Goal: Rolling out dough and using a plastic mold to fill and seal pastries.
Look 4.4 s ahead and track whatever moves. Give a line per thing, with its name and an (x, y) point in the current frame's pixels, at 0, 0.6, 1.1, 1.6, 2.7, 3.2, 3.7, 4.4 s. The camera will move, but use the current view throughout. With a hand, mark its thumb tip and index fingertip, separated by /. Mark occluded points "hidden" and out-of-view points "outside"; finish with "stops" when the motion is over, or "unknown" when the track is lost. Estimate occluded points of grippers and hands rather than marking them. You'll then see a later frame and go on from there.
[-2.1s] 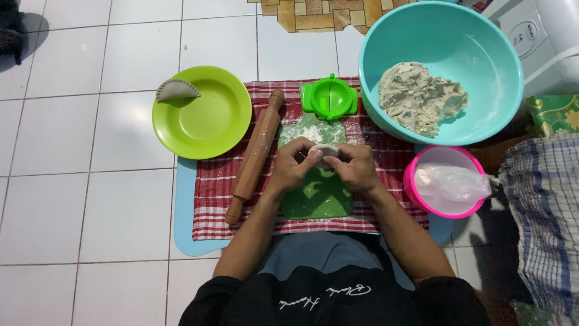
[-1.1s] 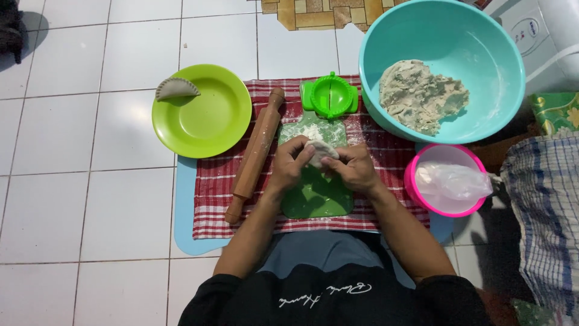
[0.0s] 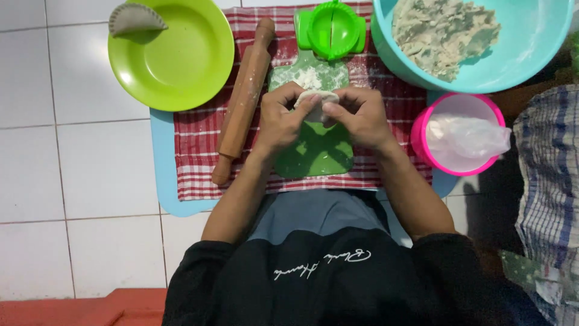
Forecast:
flat piece of dough: (318, 102) (278, 93) (282, 100) (285, 100) (280, 99) (281, 98) (292, 99) (297, 102)
left hand: (319, 94)/(315, 102) (290, 98)/(264, 76) (292, 106)/(275, 92) (295, 103)/(276, 89) (292, 103)/(271, 87) (290, 100)/(271, 85) (298, 102)/(286, 92) (299, 105)/(285, 88)
right hand: (322, 106)/(324, 105) (310, 95)/(313, 70) (308, 90)/(315, 93) (322, 128)/(315, 129) (297, 151)/(305, 121) (282, 164)/(295, 141) (337, 161)/(351, 128) (318, 121)/(318, 93)

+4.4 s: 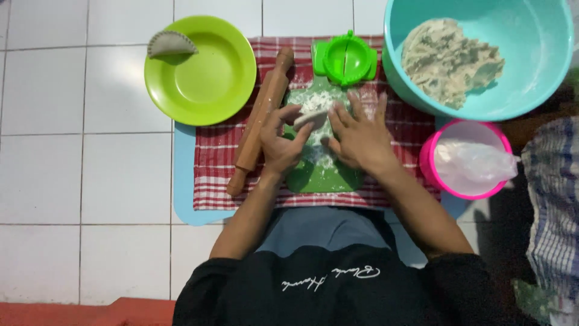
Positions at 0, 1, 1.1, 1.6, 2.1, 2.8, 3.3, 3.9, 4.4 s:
flat piece of dough: (311, 119) (304, 115) (307, 118) (328, 144) (328, 144) (324, 139) (324, 137) (323, 149) (323, 149)
wooden rolling pin: (261, 120) (261, 120) (261, 120) (261, 120) (261, 120) (261, 120) (261, 119) (298, 120) (305, 141)
left hand: (313, 122)/(301, 106) (307, 117)/(294, 105) (312, 119)/(300, 105) (329, 138)/(329, 131) (322, 133)/(321, 125) (299, 127)/(281, 108) (271, 136)/(245, 131) (292, 143)/(279, 113) (318, 151)/(290, 119)
right hand: (329, 139)/(330, 113) (326, 154)/(323, 139) (307, 182)/(315, 161) (335, 128)/(334, 134) (334, 126)/(337, 130) (324, 136)/(335, 133) (314, 164)/(322, 140) (339, 164)/(340, 157) (338, 128)/(354, 101)

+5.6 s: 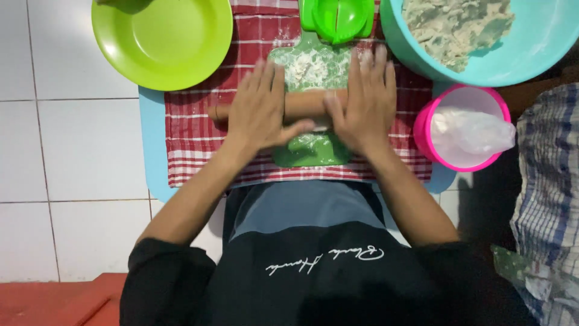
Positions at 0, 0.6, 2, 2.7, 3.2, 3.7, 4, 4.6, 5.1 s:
flat piece of dough: (318, 124) (318, 124) (310, 113) (308, 113) (342, 110) (316, 121) stops
wooden rolling pin: (299, 106) (296, 96) (298, 141) (299, 141) (300, 154) (291, 95) (292, 107) (294, 113) (294, 135)
left hand: (316, 124)/(281, 63) (317, 104)/(281, 41) (293, 131)/(289, 128) (288, 125)/(288, 128) (285, 137)/(286, 130) (287, 114)/(271, 76) (294, 125)/(285, 91) (309, 126)/(290, 66) (308, 180)/(281, 109)
right hand: (327, 91)/(356, 49) (315, 71)/(345, 10) (312, 104)/(318, 87) (312, 107)/(318, 89) (347, 97)/(343, 96) (335, 121)/(343, 110) (331, 85)/(343, 67) (316, 102)/(354, 54) (316, 154)/(349, 102)

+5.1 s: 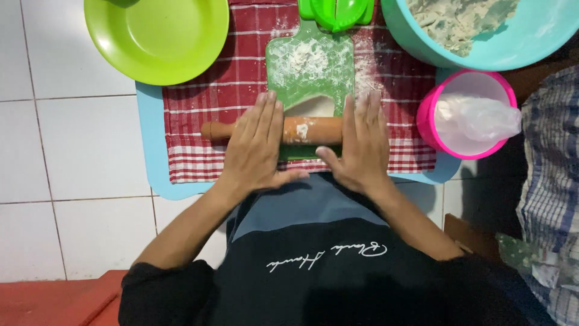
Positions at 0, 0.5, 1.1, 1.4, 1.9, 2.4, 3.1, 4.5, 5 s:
flat piece of dough: (311, 109) (311, 109) (311, 109) (311, 131) (307, 132) (311, 128) (327, 124) (319, 112) (319, 112)
wooden rolling pin: (294, 130) (294, 102) (294, 98) (294, 133) (290, 137) (289, 129) (287, 130) (294, 95) (296, 111)
left hand: (310, 175)/(280, 104) (316, 120)/(287, 54) (309, 116)/(276, 48) (299, 168)/(280, 117) (288, 148)/(295, 100) (293, 145)/(299, 92) (294, 145)/(298, 110) (299, 112)/(281, 85) (309, 128)/(277, 68)
right hand: (317, 149)/(350, 95) (318, 98)/(354, 32) (311, 90)/(352, 33) (316, 171)/(341, 118) (309, 144)/(301, 123) (310, 135)/(305, 120) (309, 121)/(305, 107) (318, 73)/(341, 43) (321, 121)/(352, 75)

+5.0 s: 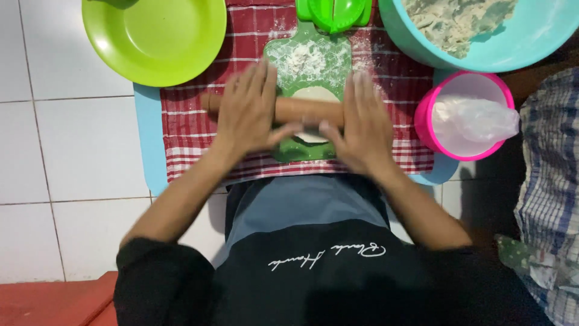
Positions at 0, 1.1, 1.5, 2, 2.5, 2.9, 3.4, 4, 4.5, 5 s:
flat piece of dough: (315, 107) (315, 107) (315, 107) (315, 107) (315, 107) (315, 107) (315, 107) (302, 119) (318, 133) (333, 99)
wooden rolling pin: (295, 110) (296, 122) (292, 97) (289, 89) (293, 104) (298, 131) (299, 139) (298, 145) (297, 150) (301, 135)
left hand: (307, 128)/(276, 68) (310, 172)/(287, 97) (305, 99)/(272, 39) (310, 83)/(266, 26) (305, 106)/(271, 59) (314, 183)/(280, 111) (309, 178)/(282, 121) (298, 157)/(293, 136) (295, 148)/(289, 140) (289, 150)/(278, 113)
right hand: (320, 120)/(351, 74) (325, 153)/(353, 92) (314, 83)/(351, 26) (308, 54)/(343, 4) (325, 87)/(346, 33) (325, 152)/(351, 99) (325, 128)/(332, 112) (304, 99)/(306, 89) (325, 112)/(315, 108) (335, 95)/(331, 91)

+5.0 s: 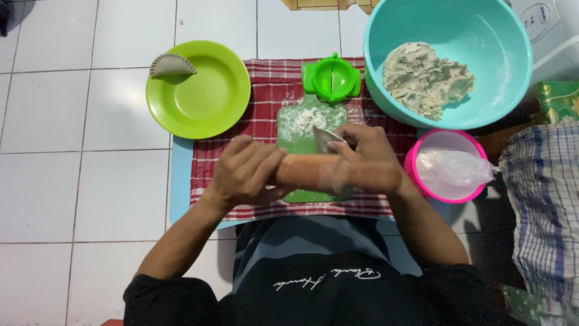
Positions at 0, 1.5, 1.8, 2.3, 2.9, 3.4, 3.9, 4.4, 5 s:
flat piece of dough: (327, 141) (317, 163) (317, 163) (317, 163) (323, 180) (307, 156) (309, 147) (333, 156) (310, 157)
wooden rolling pin: (306, 171) (300, 148) (302, 154) (300, 145) (308, 185) (301, 171) (299, 165) (290, 186) (272, 122)
left hand: (296, 183)/(288, 154) (313, 145)/(296, 106) (321, 170)/(297, 125) (313, 144)/(286, 106) (313, 242)/(295, 173) (292, 186)/(298, 141) (292, 174)/(300, 137) (281, 167)/(283, 173) (269, 163)/(252, 147)
right hand: (334, 144)/(330, 141) (323, 114)/(341, 87) (324, 132)/(342, 102) (325, 113)/(342, 87) (334, 207)/(354, 170) (315, 179)/(311, 147) (313, 144)/(309, 147) (364, 132)/(359, 146) (332, 142)/(329, 144)

